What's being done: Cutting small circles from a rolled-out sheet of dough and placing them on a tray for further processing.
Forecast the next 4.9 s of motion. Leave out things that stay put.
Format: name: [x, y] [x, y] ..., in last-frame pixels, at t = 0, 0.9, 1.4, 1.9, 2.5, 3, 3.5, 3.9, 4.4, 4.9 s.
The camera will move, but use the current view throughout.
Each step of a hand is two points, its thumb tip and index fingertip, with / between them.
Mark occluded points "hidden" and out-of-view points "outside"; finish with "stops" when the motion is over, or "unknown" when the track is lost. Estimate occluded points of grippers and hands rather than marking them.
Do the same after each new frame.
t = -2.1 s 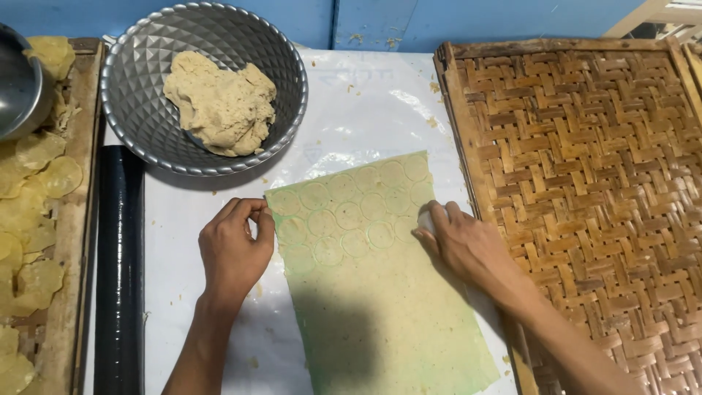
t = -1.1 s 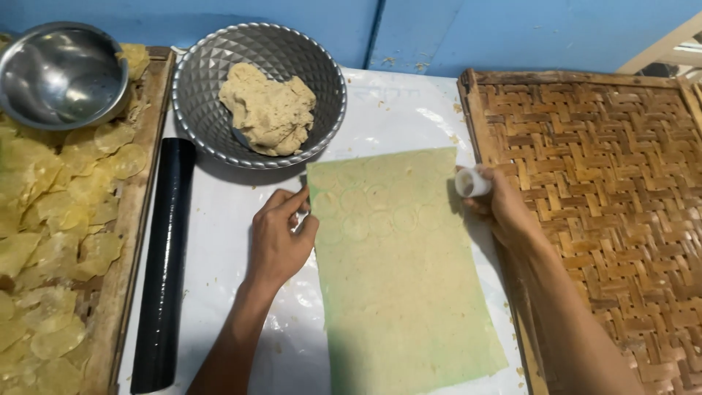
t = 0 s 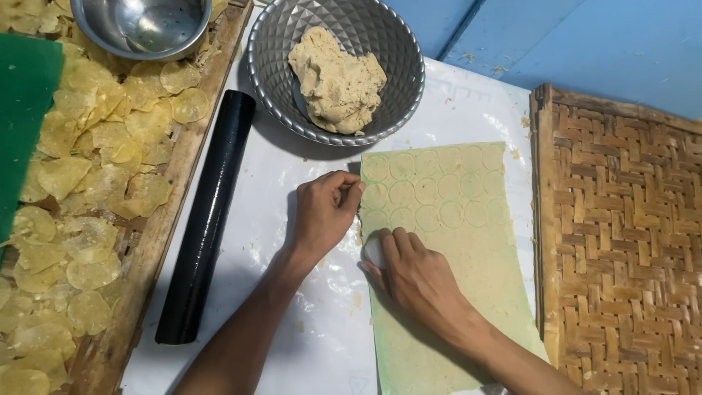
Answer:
small white round cutter cup: [376, 250] [415, 248] [406, 246] [401, 246] [441, 251] [431, 242] [429, 242] [468, 246] [453, 238] [446, 233]
right hand: [363, 261]/[386, 230] [407, 259]/[424, 233] [392, 253]/[414, 233] [390, 251]/[411, 236] [426, 261]/[440, 240] [417, 239]/[437, 245] [417, 245]/[432, 230] [457, 254]/[476, 229] [442, 242]/[454, 221] [438, 237]/[449, 228]

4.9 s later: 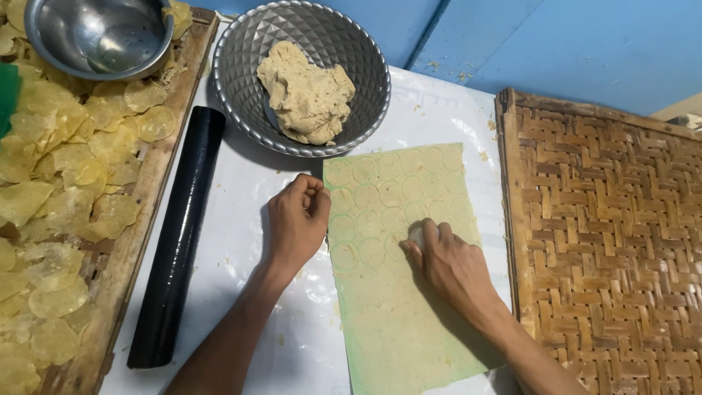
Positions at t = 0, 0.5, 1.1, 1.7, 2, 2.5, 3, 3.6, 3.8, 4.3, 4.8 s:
rolled dough on green plastic sheet: [409, 263] [400, 266] [393, 259] [395, 261] [395, 264] [400, 263] [399, 262] [397, 260] [393, 260] stops
small white round cutter cup: [418, 237] [456, 243] [429, 230] [426, 230] [463, 224] [459, 229] [457, 227] [395, 272] [346, 288] [328, 282] [349, 277]
left hand: [322, 196]/[323, 197] [310, 194]/[309, 192] [302, 191]/[302, 195] [302, 191]/[304, 194] stops
right hand: [410, 241]/[421, 232] [446, 249]/[461, 231] [424, 235]/[428, 216] [421, 233]/[427, 225] [457, 233]/[464, 214] [459, 235]/[462, 215] [452, 229]/[463, 225] [374, 288]/[393, 267] [334, 306]/[351, 266] [317, 290]/[343, 270] [339, 291]/[356, 263]

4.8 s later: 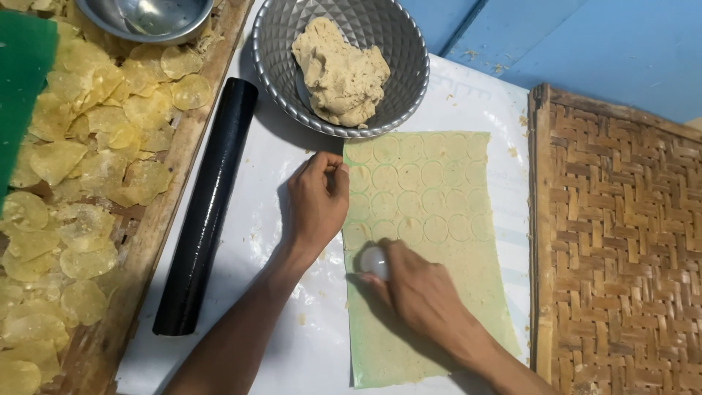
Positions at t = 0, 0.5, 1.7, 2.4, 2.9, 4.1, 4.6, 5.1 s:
small white round cutter cup: [375, 261] [386, 267] [420, 266] [412, 263] [426, 268] [436, 256] [468, 259] [463, 260]
right hand: [365, 273]/[382, 248] [376, 278]/[395, 247] [408, 276]/[426, 251] [403, 271]/[422, 263] [411, 273]/[424, 264] [429, 260]/[441, 249] [462, 266]/[471, 249] [454, 263]/[464, 253]

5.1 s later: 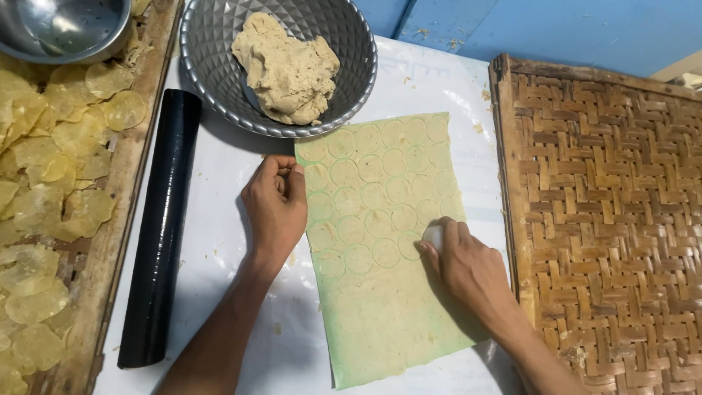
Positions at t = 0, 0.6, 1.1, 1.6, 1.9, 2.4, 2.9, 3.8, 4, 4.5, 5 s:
rolled dough on green plastic sheet: [389, 241] [388, 242] [388, 242] [390, 243] [390, 244] [396, 250] [410, 247] [412, 216] stops
small white round cutter cup: [433, 238] [431, 239] [464, 239] [457, 238] [456, 236] hidden hidden [372, 280] [365, 276] [356, 270] [393, 268]
left hand: [295, 170]/[297, 172] [293, 169]/[296, 172] [296, 173]/[295, 173] [297, 170]/[298, 169] [298, 172]/[299, 172] [306, 179]/[308, 166] [333, 199]/[334, 183] [329, 191]/[334, 180] stops
right hand: [424, 243]/[434, 231] [424, 242]/[433, 230] [453, 246]/[469, 225] [453, 242]/[463, 231] [451, 241]/[462, 233] unknown

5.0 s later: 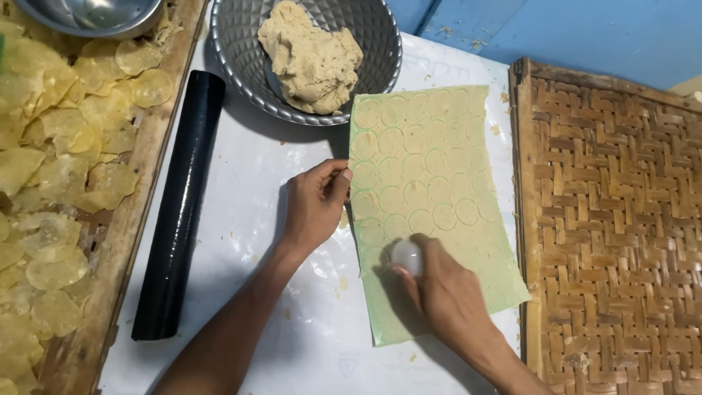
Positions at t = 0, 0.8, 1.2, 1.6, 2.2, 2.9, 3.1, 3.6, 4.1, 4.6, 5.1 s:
rolled dough on green plastic sheet: [429, 208] [428, 204] [430, 209] [431, 212] [424, 208] [426, 209] [425, 211] [416, 207] stops
small white round cutter cup: [407, 257] [398, 252] [400, 252] [428, 258] [425, 249] [417, 245] [426, 250] [441, 246] [430, 240] [427, 241] [462, 245]
left hand: [347, 177]/[351, 171] [349, 176]/[352, 169] [349, 177]/[354, 170] [352, 179]/[353, 172] [344, 173]/[347, 168] [347, 174]/[348, 168] [346, 174]/[348, 168] [333, 163]/[338, 159] stops
right hand: [395, 268]/[415, 239] [388, 261]/[407, 236] [388, 258]/[407, 237] [423, 264]/[436, 244] [413, 259]/[427, 230] [408, 250]/[425, 237] [422, 253]/[429, 237] [430, 255]/[445, 228] [421, 243]/[436, 228] [420, 246]/[432, 232] [455, 255]/[467, 230]

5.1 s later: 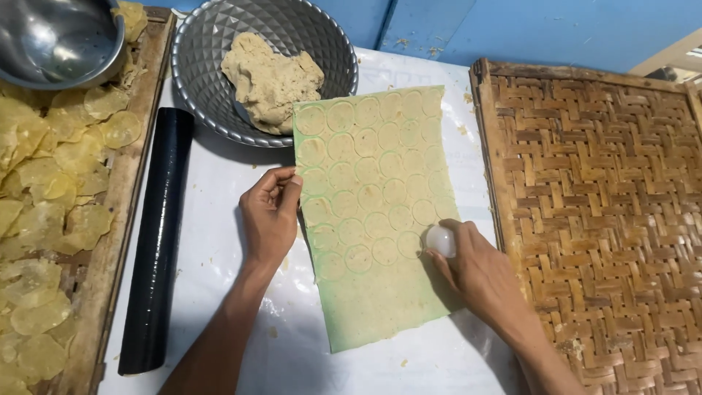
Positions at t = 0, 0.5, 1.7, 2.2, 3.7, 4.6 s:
rolled dough on green plastic sheet: [382, 214] [381, 215] [382, 214] [383, 214] [388, 193] [392, 192]
small white round cutter cup: [440, 240] [431, 236] [463, 234] [457, 230] [412, 285] [355, 277]
left hand: [294, 183]/[303, 176] [293, 182]/[301, 175] [295, 183]/[302, 176] [295, 184]/[303, 176] [315, 198]/[320, 177] [316, 198]/[319, 176]
right hand: [433, 252]/[443, 226] [422, 239]/[437, 231] [456, 241]/[464, 219] [451, 234]/[463, 227] [404, 289]/[419, 268] [343, 286]/[367, 258]

